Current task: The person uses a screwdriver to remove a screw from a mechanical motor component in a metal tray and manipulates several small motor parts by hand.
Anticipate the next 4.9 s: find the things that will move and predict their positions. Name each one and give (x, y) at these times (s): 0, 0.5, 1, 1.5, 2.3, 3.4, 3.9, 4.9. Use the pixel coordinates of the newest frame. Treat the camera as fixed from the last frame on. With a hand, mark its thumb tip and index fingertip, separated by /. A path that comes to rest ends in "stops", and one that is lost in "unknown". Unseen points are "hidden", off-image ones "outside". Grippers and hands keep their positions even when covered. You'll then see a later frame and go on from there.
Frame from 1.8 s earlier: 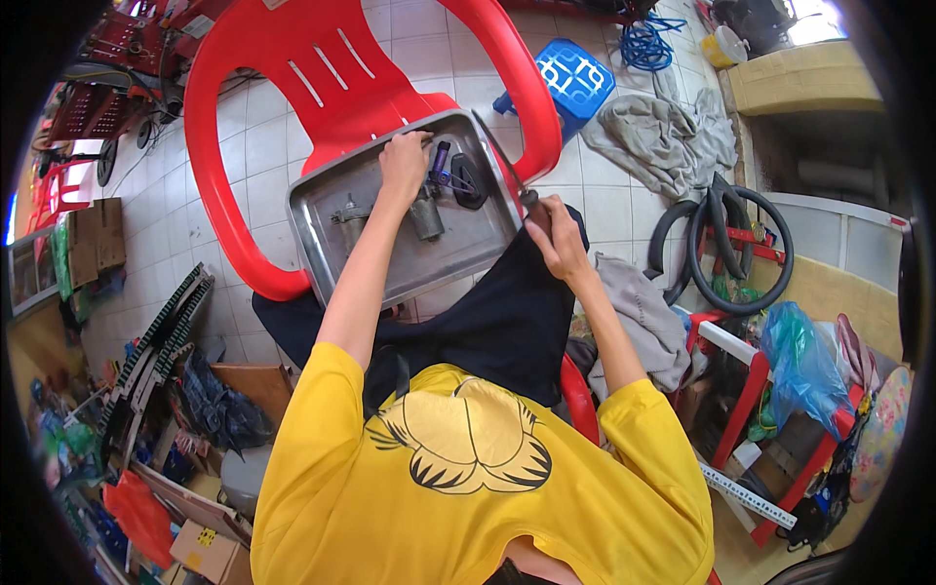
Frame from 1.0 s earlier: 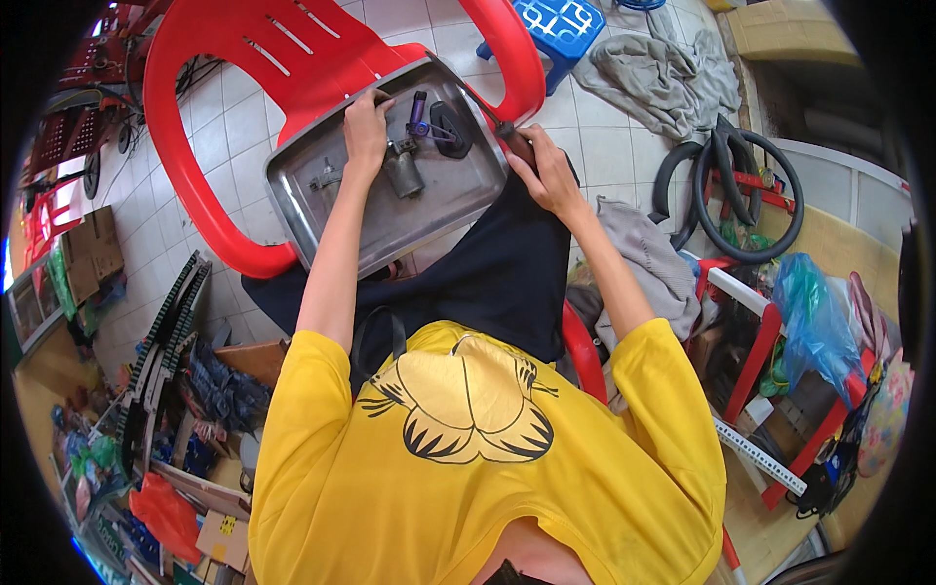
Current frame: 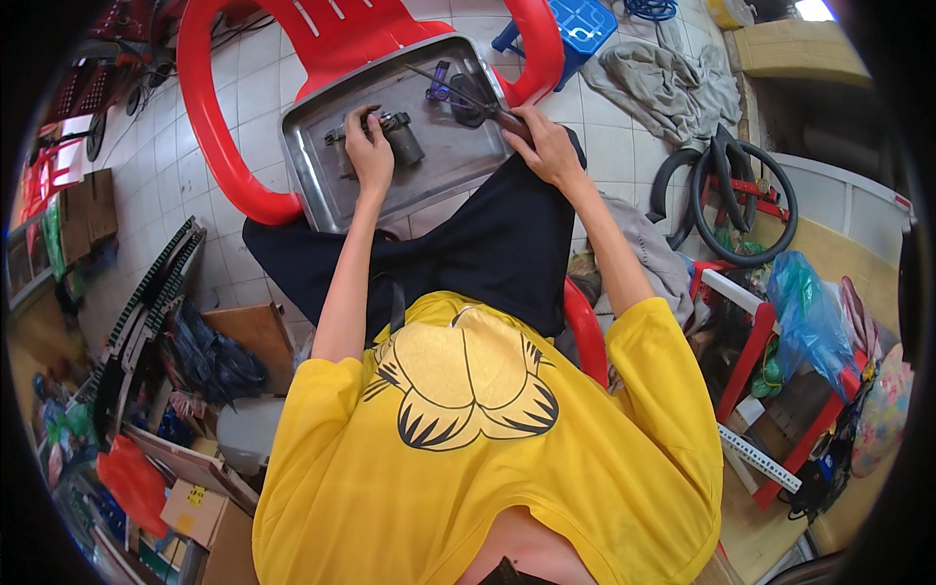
screwdriver with dark red and black handle: (490, 111) (439, 139) (430, 134) (408, 128) (406, 128) (404, 129) (405, 129) (479, 88)
left hand: (372, 114)/(373, 108) (365, 126)/(362, 123) (371, 119)/(364, 117) (384, 122)/(367, 112) (381, 130)/(361, 113) (375, 133)/(351, 110) (380, 135)/(350, 113) (392, 143)/(387, 131)
right hand: (507, 133)/(514, 111) (453, 159)/(459, 143) (446, 148)/(447, 133) (423, 144)/(424, 130) (419, 144)/(421, 128) (417, 148)/(416, 128) (417, 148)/(417, 129) (490, 95)/(506, 76)

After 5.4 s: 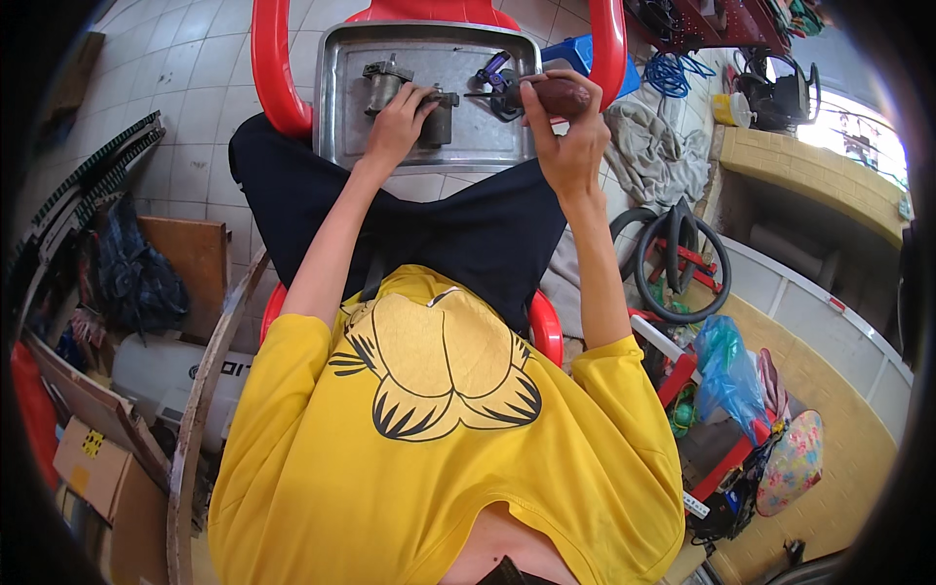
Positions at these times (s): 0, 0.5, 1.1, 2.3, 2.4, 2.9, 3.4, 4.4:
screwdriver with dark red and black handle: (529, 95) (503, 89) (504, 92) (504, 90) (504, 89) (508, 89) stops
right hand: (518, 94)/(554, 74) (490, 95)/(524, 67) (491, 97)/(526, 70) (488, 94)/(522, 66) (488, 93)/(523, 66) (493, 90)/(529, 65) (489, 91)/(527, 66) (495, 94)/(537, 75)

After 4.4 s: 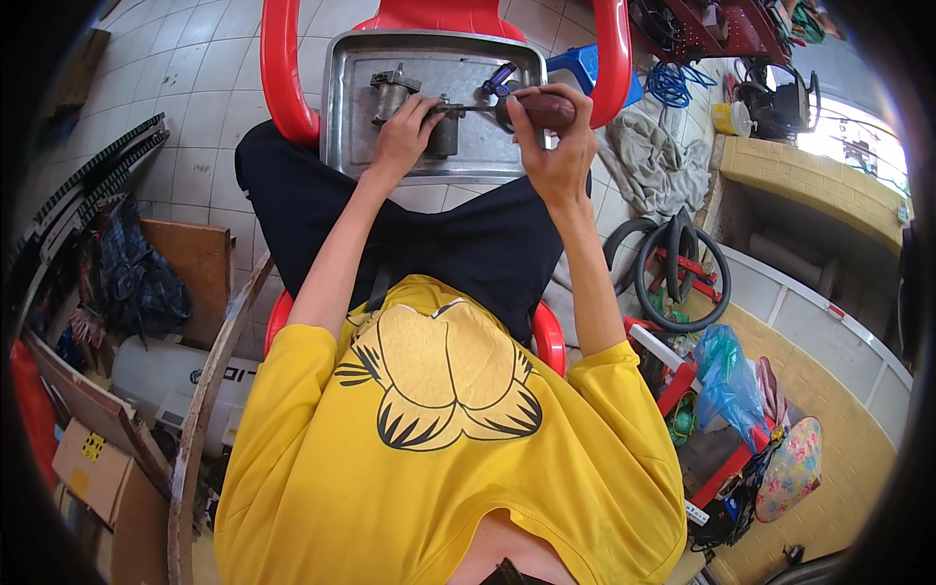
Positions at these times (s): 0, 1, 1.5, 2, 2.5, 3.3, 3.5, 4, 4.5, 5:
screwdriver with dark red and black handle: (519, 110) (502, 86) (502, 87) (504, 87) (502, 87) (502, 86) (502, 82) (501, 90) (506, 89) (515, 82)
right hand: (504, 108)/(545, 89) (476, 95)/(504, 63) (480, 87)/(503, 53) (494, 82)/(508, 51) (493, 71)/(523, 41) (498, 90)/(512, 66) (496, 83)/(522, 63) (487, 105)/(507, 72) (501, 100)/(519, 73) (504, 73)/(537, 53)

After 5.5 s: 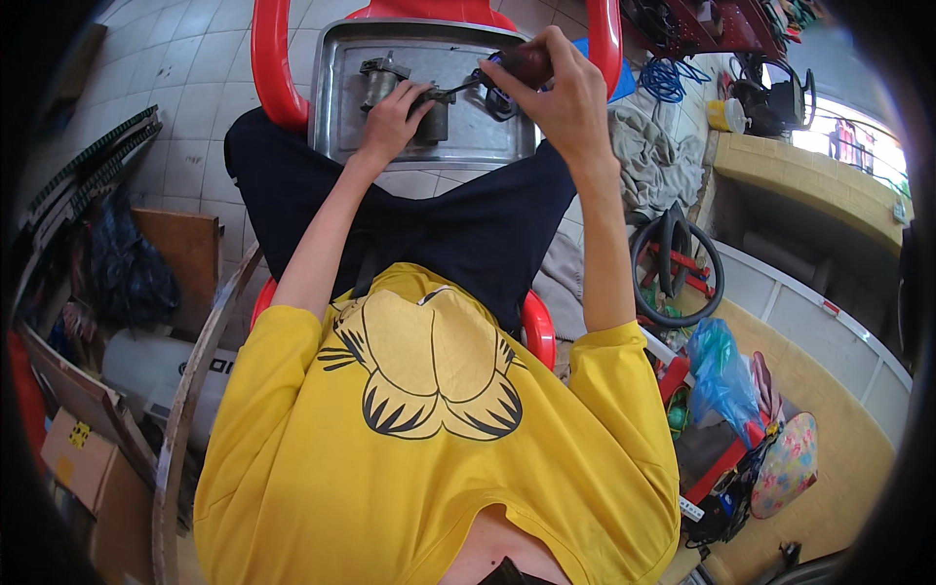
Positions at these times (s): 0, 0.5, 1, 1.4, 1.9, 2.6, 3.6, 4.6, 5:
screwdriver with dark red and black handle: (503, 70) (506, 70) (501, 68) (481, 64) (469, 60) (484, 25) (508, 40) (513, 37) (539, 32)
dark gray cylindrical starter motor: (433, 117) (433, 118) (432, 119) (431, 118) (433, 122) (426, 96) (428, 88) stops
left hand: (433, 105)/(431, 86) (431, 104)/(428, 85) (429, 104)/(426, 86) (428, 104)/(426, 86) (421, 104)/(421, 91) (420, 85)/(421, 70) (412, 71)/(419, 60) (415, 72)/(421, 57) (421, 76)/(420, 58)
right hand: (494, 68)/(525, 50) (504, 83)/(518, 54) (480, 68)/(515, 44) (470, 73)/(492, 44) (456, 85)/(455, 45) (471, 41)/(478, 11) (485, 52)/(522, 12) (489, 42)/(530, 24) (554, 14)/(571, 10)

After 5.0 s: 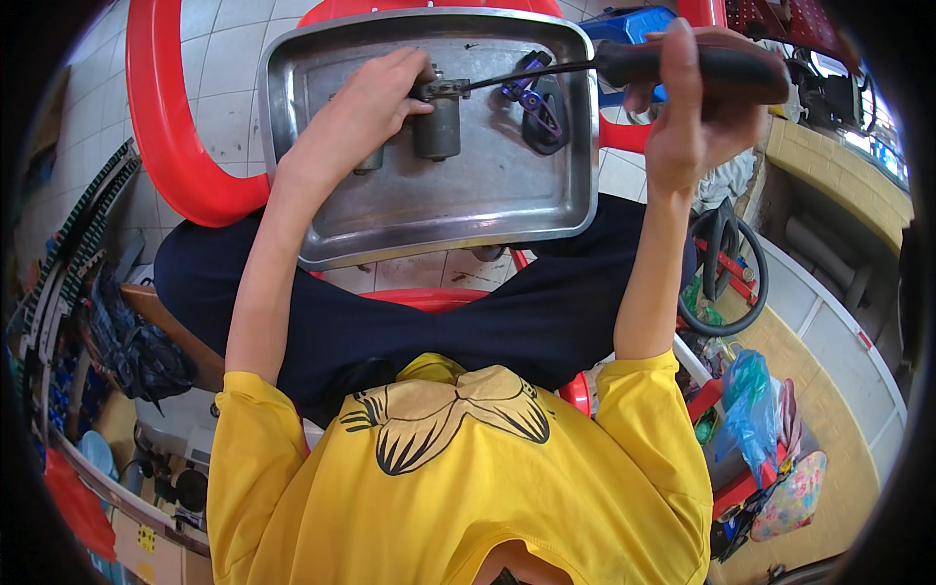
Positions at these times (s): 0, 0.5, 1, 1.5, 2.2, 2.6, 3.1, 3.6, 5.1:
screwdriver with dark red and black handle: (632, 64) (591, 69) (591, 76) (579, 87) (568, 89) (572, 109) (566, 104) (554, 80) hidden
dark gray cylindrical starter motor: (436, 120) (435, 120) (434, 120) (434, 121) (432, 123) (430, 124) (433, 124) (439, 119) (427, 81)
left hand: (425, 101)/(419, 74) (430, 103)/(421, 76) (427, 101)/(421, 77) (427, 102)/(420, 75) (425, 100)/(420, 76) (413, 96)/(418, 78) (426, 99)/(422, 77) (435, 95)/(429, 72) (551, 113)/(543, 97)
right hand: (668, 40)/(692, 30) (575, 47)/(621, 31) (572, 55)/(620, 38) (559, 126)/(600, 34) (534, 126)/(568, 51) (510, 143)/(558, 74) (507, 121)/(542, 66) (503, 61)/(538, 56) (720, 42)/(742, 59)

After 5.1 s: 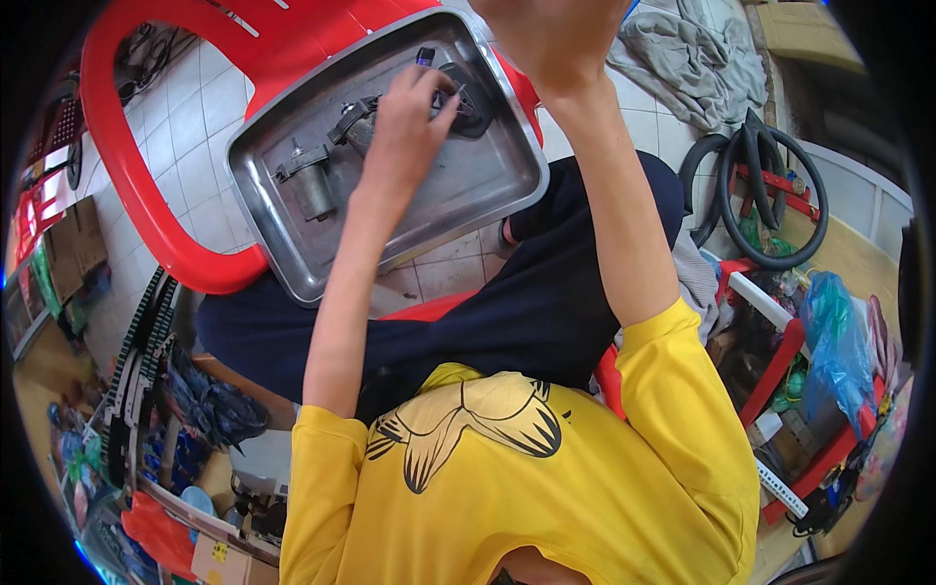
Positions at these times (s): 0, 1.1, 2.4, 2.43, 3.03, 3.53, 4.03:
small black mirror with purple mount: (456, 94) (391, 141) (393, 151) (396, 151) (400, 147) (392, 148) (390, 151)
left hand: (455, 98)/(442, 88) (378, 115)/(371, 111) (390, 179)/(386, 168) (388, 179)/(385, 168) (377, 170)/(395, 144) (375, 183)/(365, 165) (364, 97)/(356, 89)
right hand: outside outside (377, 46)/(406, 24) (379, 41)/(408, 19) (390, 6)/outside outside outside

